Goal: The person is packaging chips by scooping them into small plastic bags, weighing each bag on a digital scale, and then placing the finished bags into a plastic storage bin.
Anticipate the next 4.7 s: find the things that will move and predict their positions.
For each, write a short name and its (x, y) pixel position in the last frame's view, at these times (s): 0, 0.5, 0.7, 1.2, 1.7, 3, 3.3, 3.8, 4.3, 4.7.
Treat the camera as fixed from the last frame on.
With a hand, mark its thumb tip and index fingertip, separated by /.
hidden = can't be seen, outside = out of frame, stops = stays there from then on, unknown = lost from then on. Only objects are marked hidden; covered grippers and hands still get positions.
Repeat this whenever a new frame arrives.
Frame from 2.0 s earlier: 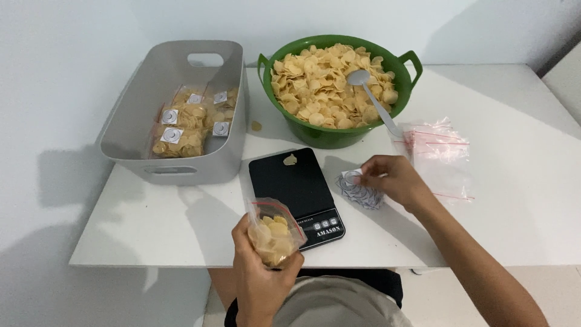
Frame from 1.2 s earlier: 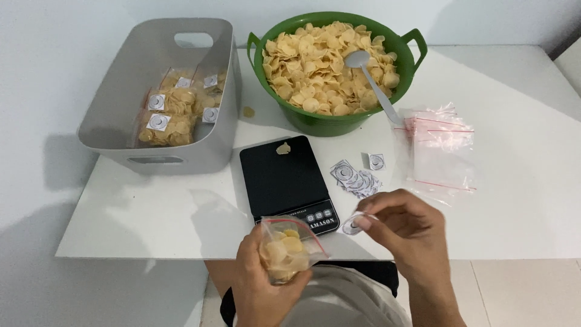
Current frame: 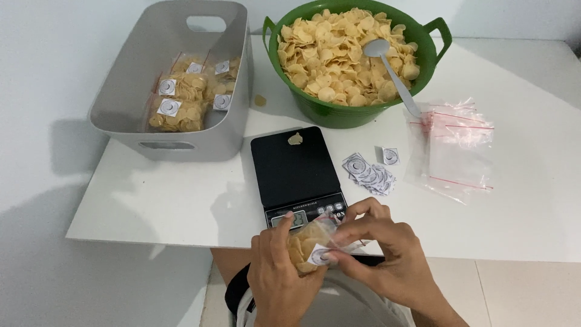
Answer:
clear zip bag filled with chips: (312, 244) (312, 243) (313, 241) (313, 241) (308, 243) (325, 272) (318, 265) (316, 266) (323, 275) (324, 275)
small square paper label: (320, 255) (315, 257) (310, 248) (308, 250) (303, 260) hidden hidden hidden (322, 292) (328, 291)
left hand: (325, 253)/(286, 215) (322, 259)/(282, 213) (318, 261)/(284, 213) (322, 264)/(283, 209) (314, 267)/(280, 210) (290, 263)/(292, 263) (281, 264)/(286, 266) (298, 263)/(298, 266) (311, 274)/(311, 262) (323, 273)/(324, 272)
right hand: (327, 257)/(332, 239) (325, 259)/(325, 246) (331, 249)/(327, 239) (329, 253)/(334, 243) (324, 256)/(324, 247) (356, 262)/(352, 260) (354, 260)/(351, 258) (346, 279)/(335, 249) (339, 268)/(340, 268) (333, 273)/(329, 271)

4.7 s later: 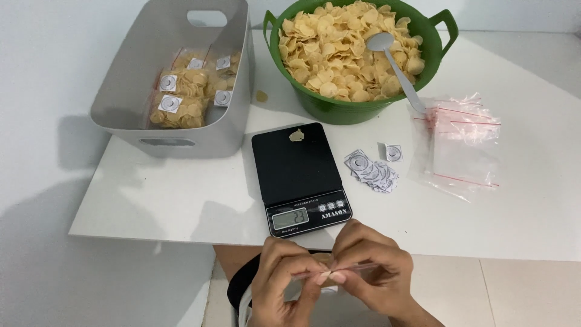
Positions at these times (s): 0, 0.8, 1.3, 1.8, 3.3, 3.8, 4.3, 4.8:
clear zip bag filled with chips: (325, 272) (323, 280) (316, 276) (314, 278) (319, 276) (173, 60) (218, 87) (214, 92)
small square paper label: (329, 289) hidden hidden hidden (325, 287) (177, 61) (217, 85) (218, 98)
left hand: (324, 271)/(325, 270) (312, 278)/(308, 288) (317, 284)/(316, 283) (315, 289)/(306, 286) (317, 285)/(314, 267) (151, 56)/(147, 68) (206, 92)/(200, 81) (202, 95)/(199, 91)
right hand: (334, 271)/(331, 269) (339, 308)/(321, 276) (321, 289)/(320, 281) (314, 294)/(315, 285) (325, 259)/(317, 255) (477, 237)/(453, 215) (497, 224)/(482, 204) (497, 189)/(502, 167)

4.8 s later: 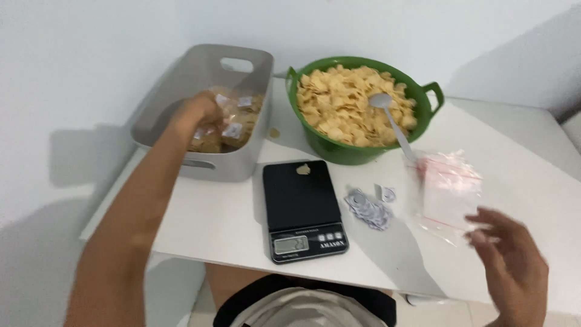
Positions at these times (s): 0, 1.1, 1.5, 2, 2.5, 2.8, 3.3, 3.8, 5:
clear zip bag with red seal line: (450, 198) (449, 196) (447, 215) (314, 265) (302, 269) (317, 247) (317, 285) (298, 252) (291, 294)
left hand: (222, 126)/(219, 122) (242, 257)/(247, 249) (317, 307)/(304, 276) (290, 296)/(292, 293) (276, 306)/(263, 255) (272, 310)/(247, 296) (343, 321)/(323, 310) (309, 285)/(295, 263) (311, 298)/(284, 275)
right hand: (475, 231)/(480, 212) (486, 180)/(480, 157) (476, 235)/(510, 229) (354, 269)/(371, 254) (341, 267)/(337, 276) (340, 277)/(342, 279) (340, 313)/(336, 310) (312, 283)/(312, 271) (307, 292)/(311, 291)

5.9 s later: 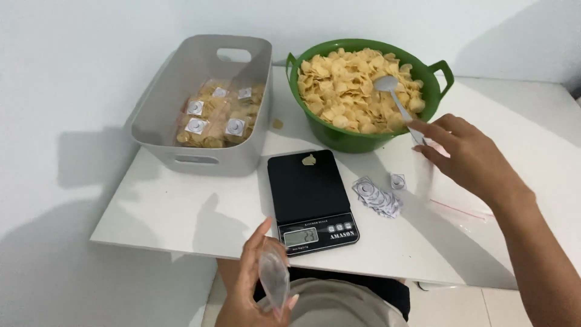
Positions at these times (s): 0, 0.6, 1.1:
clear zip bag with red seal line: (274, 280) (248, 278) (266, 265)
metal spoon: (400, 107) (431, 79) (397, 194)
left hand: (298, 292)/(269, 219) (288, 274)/(252, 225) (300, 264)/(260, 224)
right hand: (420, 149)/(408, 124) (488, 98)/(466, 100) (494, 153)/(466, 172)

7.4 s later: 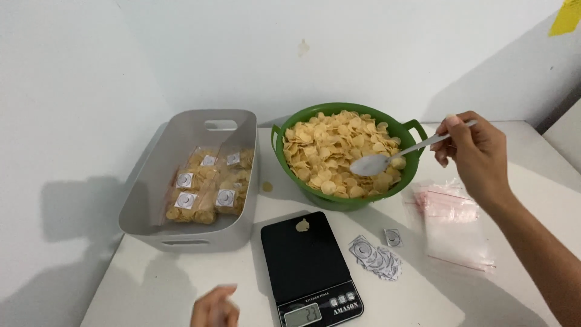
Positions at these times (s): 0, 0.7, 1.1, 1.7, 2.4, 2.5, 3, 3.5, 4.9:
clear zip bag with red seal line: hidden (329, 153) (324, 153) (320, 140) (324, 146) (320, 141) (317, 142) (324, 154) (312, 143)
metal spoon: (410, 149) hidden hidden hidden hidden hidden (449, 89) (379, 133) (383, 105)
right hand: (454, 115)/(441, 133) (342, 168)/(335, 165) (342, 156)/(340, 160) (345, 141)/(342, 132) (331, 157)/(336, 132) (357, 137)/(346, 132) (522, 87)/(493, 92) (417, 103)/(416, 115) (464, 79)/(435, 94)

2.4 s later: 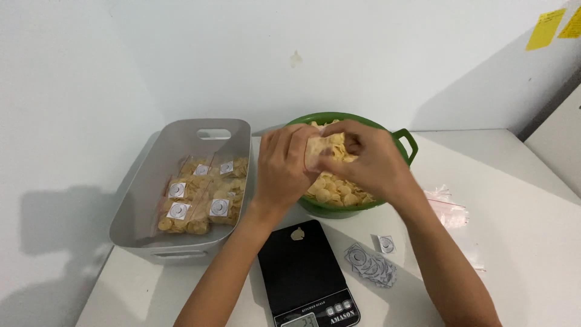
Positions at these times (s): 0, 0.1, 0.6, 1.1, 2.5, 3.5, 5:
clear zip bag with red seal line: (317, 152) (313, 147) (310, 148) (317, 160) (305, 148) (281, 159) (282, 164)
metal spoon: hidden hidden (436, 97) (371, 139) (374, 111) (368, 151) (360, 156)
left hand: (331, 153)/(317, 129) (331, 151)/(313, 127) (332, 156)/(314, 115) (340, 177)/(335, 132) (317, 165)/(299, 101) (292, 185)/(279, 129) (291, 190)/(277, 154)
right hand: (324, 163)/(329, 138) (349, 142)/(339, 137) (504, 96)/(477, 100) (406, 110)/(405, 122) (451, 88)/(423, 101) (381, 107)/(388, 132) (379, 154)/(372, 153)

